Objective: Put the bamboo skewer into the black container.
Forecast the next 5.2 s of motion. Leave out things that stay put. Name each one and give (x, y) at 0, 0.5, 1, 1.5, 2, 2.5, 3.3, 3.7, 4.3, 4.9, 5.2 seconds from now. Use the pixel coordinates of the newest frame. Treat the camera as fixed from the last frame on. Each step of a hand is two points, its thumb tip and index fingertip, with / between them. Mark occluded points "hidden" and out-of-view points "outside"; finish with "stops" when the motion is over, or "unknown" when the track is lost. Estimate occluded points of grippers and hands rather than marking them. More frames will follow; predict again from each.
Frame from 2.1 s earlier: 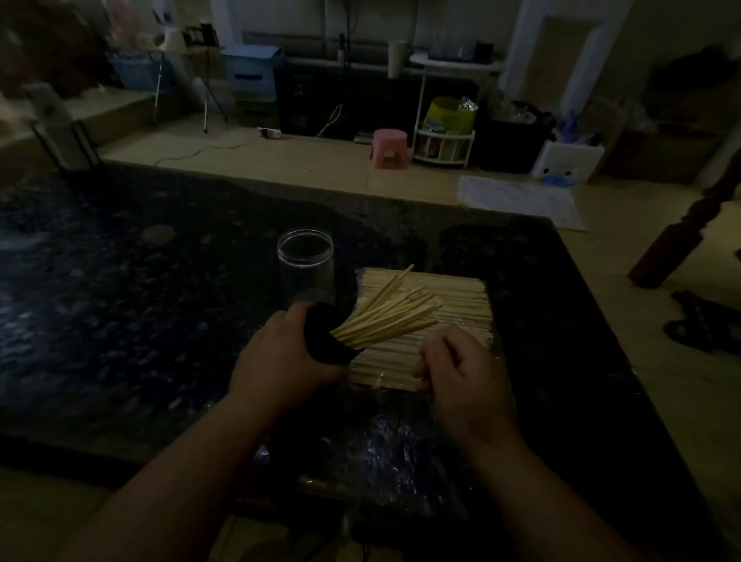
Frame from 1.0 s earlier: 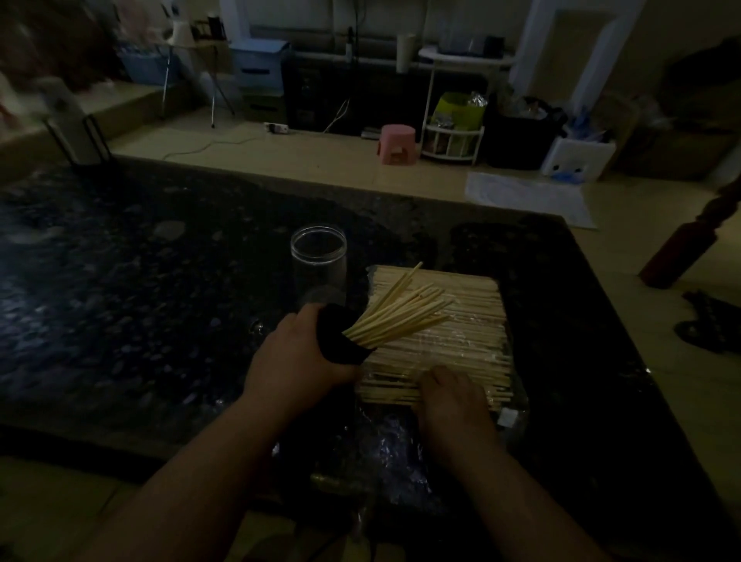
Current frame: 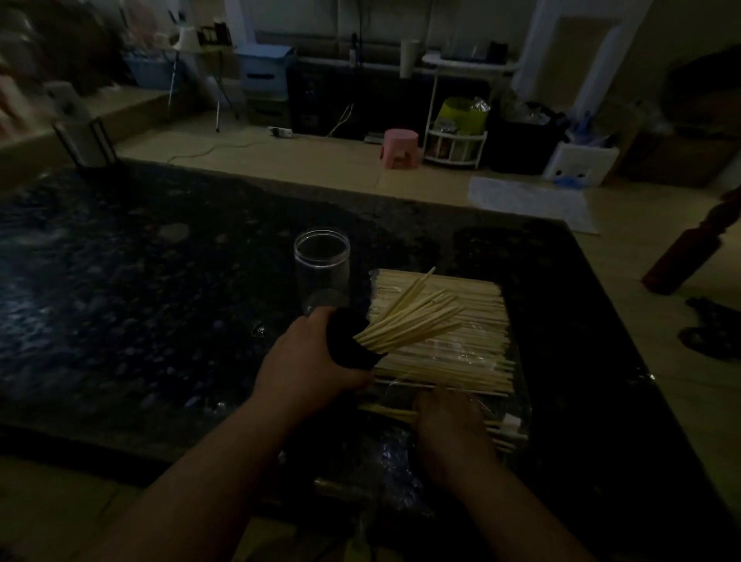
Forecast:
black cylindrical container: (346, 341) (346, 336) (344, 339) (345, 347) (348, 348) (353, 349) (350, 344) (342, 338) (337, 332) stops
small bunch of bamboo skewers: (440, 423) (458, 420) (471, 361) (487, 344) (472, 339) (459, 345) (417, 341) hidden hidden hidden hidden
left hand: (375, 375)/(354, 315) (377, 374)/(346, 309) (380, 375)/(348, 314) (374, 382)/(349, 318) (374, 384)/(350, 319) (375, 382)/(357, 323) (378, 379)/(358, 316) (371, 370)/(345, 312) (371, 363)/(333, 302) (369, 359)/(329, 302) (367, 357)/(330, 300)
right hand: (430, 483)/(429, 441) (405, 403)/(410, 396) (461, 370)/(476, 365) (455, 326)/(461, 319) (444, 317)/(442, 329) (428, 325)/(448, 322) (475, 311)/(477, 289) (456, 341)/(454, 348) (407, 398)/(402, 379) (419, 431)/(421, 404) (420, 438)/(424, 416)

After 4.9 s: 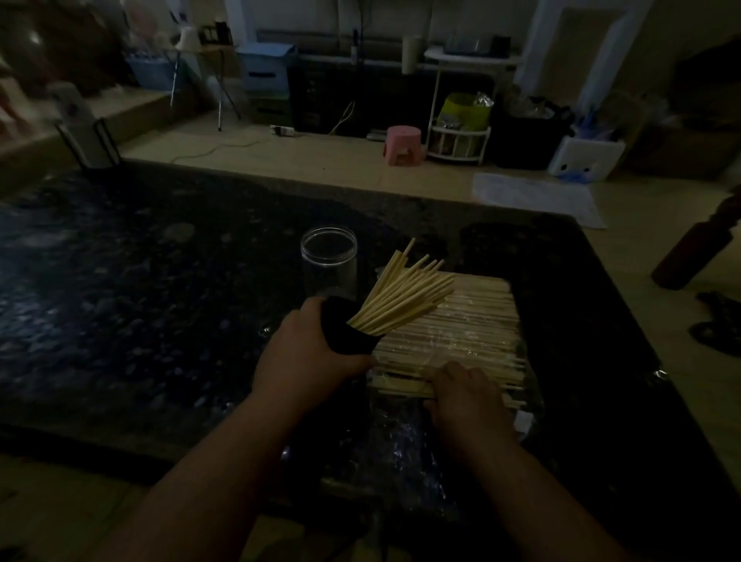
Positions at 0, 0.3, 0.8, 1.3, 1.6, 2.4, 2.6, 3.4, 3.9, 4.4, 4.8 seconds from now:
black cylindrical container: (342, 328) (343, 327) (345, 329) (350, 330) (347, 327) (352, 340) (356, 341) (363, 350) stops
small bunch of bamboo skewers: (446, 390) (444, 400) (453, 411) (454, 417) (465, 418) (495, 354) (501, 347) (493, 334) (504, 330) (482, 336) (455, 334)
left hand: (380, 358)/(337, 300) (378, 356)/(339, 298) (380, 359)/(342, 299) (387, 363)/(347, 300) (382, 360)/(343, 298) (392, 373)/(356, 316) (392, 376)/(361, 314) (391, 387)/(367, 321) (397, 392)/(377, 326) (395, 389)/(376, 322) (394, 387)/(368, 318)
right hand: (429, 430)/(431, 403) (431, 437)/(435, 415) (437, 422)/(431, 393) (433, 430)/(426, 404) (422, 405)/(421, 392) (471, 340)/(487, 355) (485, 322)/(499, 332) (456, 313)/(460, 334) (487, 300)/(478, 330) (452, 315)/(463, 324) (474, 310)/(478, 310)

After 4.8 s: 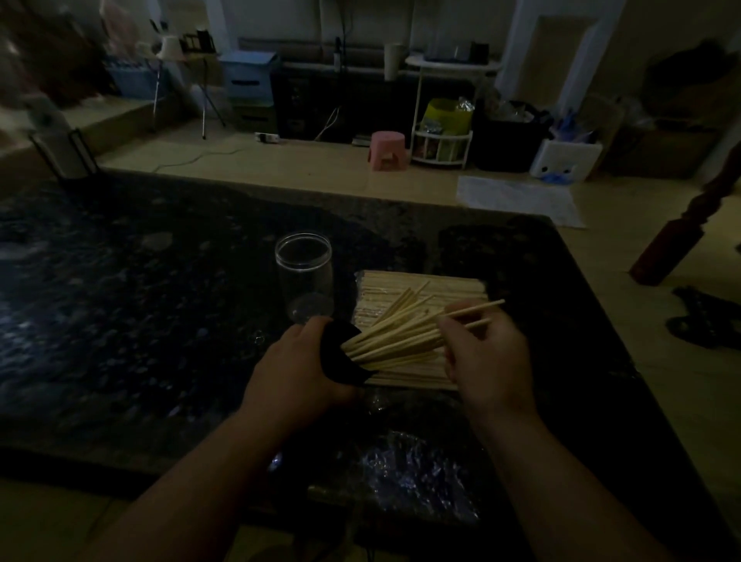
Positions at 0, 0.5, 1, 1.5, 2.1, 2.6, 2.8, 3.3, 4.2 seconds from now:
black cylindrical container: (338, 353) (338, 353) (327, 346) (321, 341) (319, 340) (317, 338) (318, 338) (320, 340) (326, 339)
small bunch of bamboo skewers: (421, 334) (401, 341) hidden hidden hidden hidden hidden hidden hidden
small bunch of bamboo skewers: hidden hidden hidden hidden hidden (421, 387) (421, 392) (423, 408) (435, 416)
left hand: (365, 388)/(340, 322) (369, 390)/(344, 320) (356, 377)/(331, 314) (354, 373)/(323, 311) (353, 372)/(320, 312) (350, 370)/(317, 310) (349, 371)/(316, 310) (351, 372)/(319, 311) (360, 370)/(328, 309)
right hand: (440, 311)/(443, 310) (449, 312)/(448, 306) (465, 309)/(459, 306) (414, 381)/(416, 393) (401, 402)/(401, 373) (406, 403)/(406, 376) (408, 396)/(406, 373) (402, 404)/(406, 389) (392, 404)/(392, 385)

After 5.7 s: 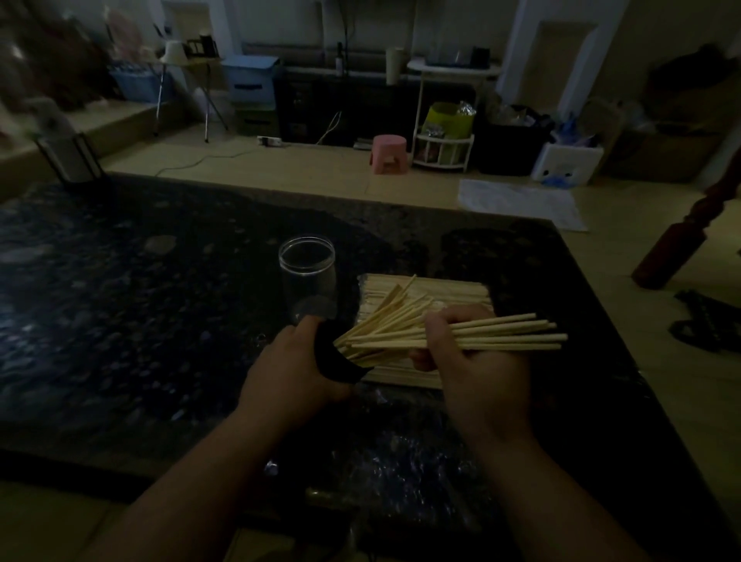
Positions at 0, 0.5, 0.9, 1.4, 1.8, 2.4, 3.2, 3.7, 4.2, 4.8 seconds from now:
black cylindrical container: (332, 353) (340, 355) (337, 355) (338, 354) (337, 354) (328, 348) (322, 342) (315, 339) (319, 341) (324, 341)
small bunch of bamboo skewers: (456, 336) (444, 341) (427, 345) (405, 348) (398, 344) hidden hidden hidden hidden hidden
small bunch of bamboo skewers: hidden hidden hidden hidden hidden hidden hidden (423, 384) (426, 405) (430, 419)
left hand: (359, 388)/(332, 323) (365, 387)/(344, 326) (365, 387)/(342, 325) (366, 388)/(345, 323) (367, 387)/(347, 319) (358, 378)/(342, 318) (360, 368)/(333, 310) (353, 365)/(324, 309) (353, 367)/(327, 311) (359, 365)/(332, 310)
right hand: (428, 312)/(428, 326) (410, 325)/(440, 322) (434, 315)/(464, 314) (457, 314)/(461, 298) (443, 316)/(459, 286) (451, 317)/(456, 293) (409, 409)/(400, 366) (404, 393)/(408, 358) (408, 418)/(409, 401) (405, 423)/(398, 387)

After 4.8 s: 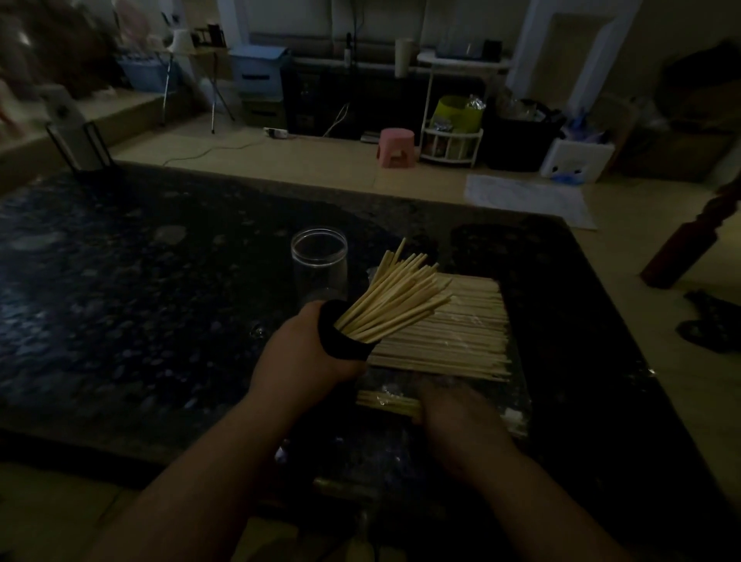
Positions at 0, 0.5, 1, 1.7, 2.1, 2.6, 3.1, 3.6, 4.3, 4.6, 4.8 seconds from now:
black cylindrical container: (338, 333) (340, 337) (339, 343) (346, 349) (344, 350) (345, 351) (344, 350) (339, 346) (324, 337) stops
small bunch of bamboo skewers: (440, 413) (454, 399) (461, 331) (470, 327) (441, 331) (408, 335) (407, 334) hidden hidden hidden hidden
left hand: (373, 357)/(346, 302) (376, 365)/(350, 305) (371, 372)/(347, 312) (375, 378)/(354, 317) (372, 383)/(352, 320) (369, 384)/(350, 316) (371, 387)/(350, 316) (366, 378)/(344, 313) (355, 366)/(325, 307) stops
right hand: (415, 415)/(409, 380) (412, 400)/(419, 389) (451, 332)/(460, 326) (438, 314)/(444, 323) (464, 302)/(461, 310) (449, 312)/(448, 302) (449, 317)/(453, 309) (451, 337)/(447, 335) (416, 404)/(399, 373) (423, 386)/(417, 355) (419, 382)/(417, 363)

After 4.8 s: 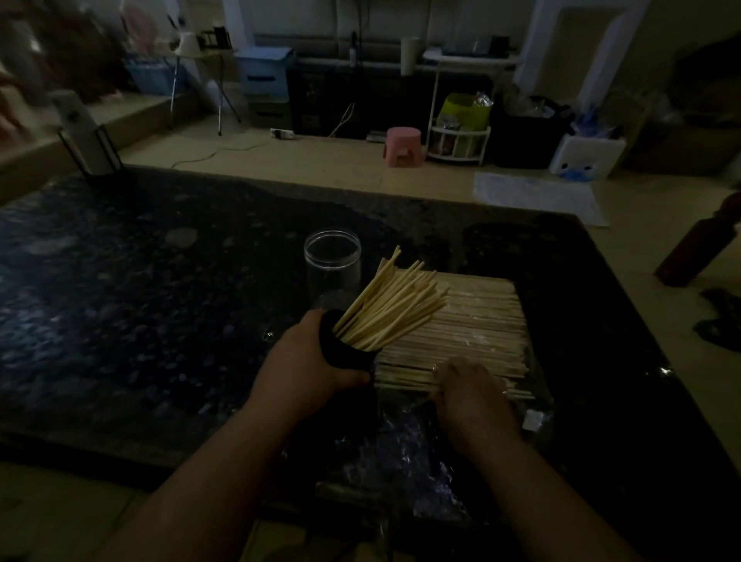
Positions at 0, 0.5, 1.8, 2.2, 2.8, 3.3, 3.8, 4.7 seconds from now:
black cylindrical container: (339, 343) (341, 341) (343, 343) (353, 353) stops
small bunch of bamboo skewers: (452, 386) (451, 397) (479, 396) (492, 351) (506, 352) (473, 343) (440, 342) (423, 345)
left hand: (371, 376)/(342, 311) (371, 373)/(341, 309) (372, 375)/(343, 312) (381, 392)/(358, 318) (378, 393)/(361, 322) stops
right hand: (437, 386)/(433, 367) (438, 394)/(435, 378) (437, 402)/(451, 399) (482, 324)/(498, 341) (469, 310)/(447, 315) (430, 329)/(450, 326) (492, 309)/(494, 308) (468, 316)/(475, 278)

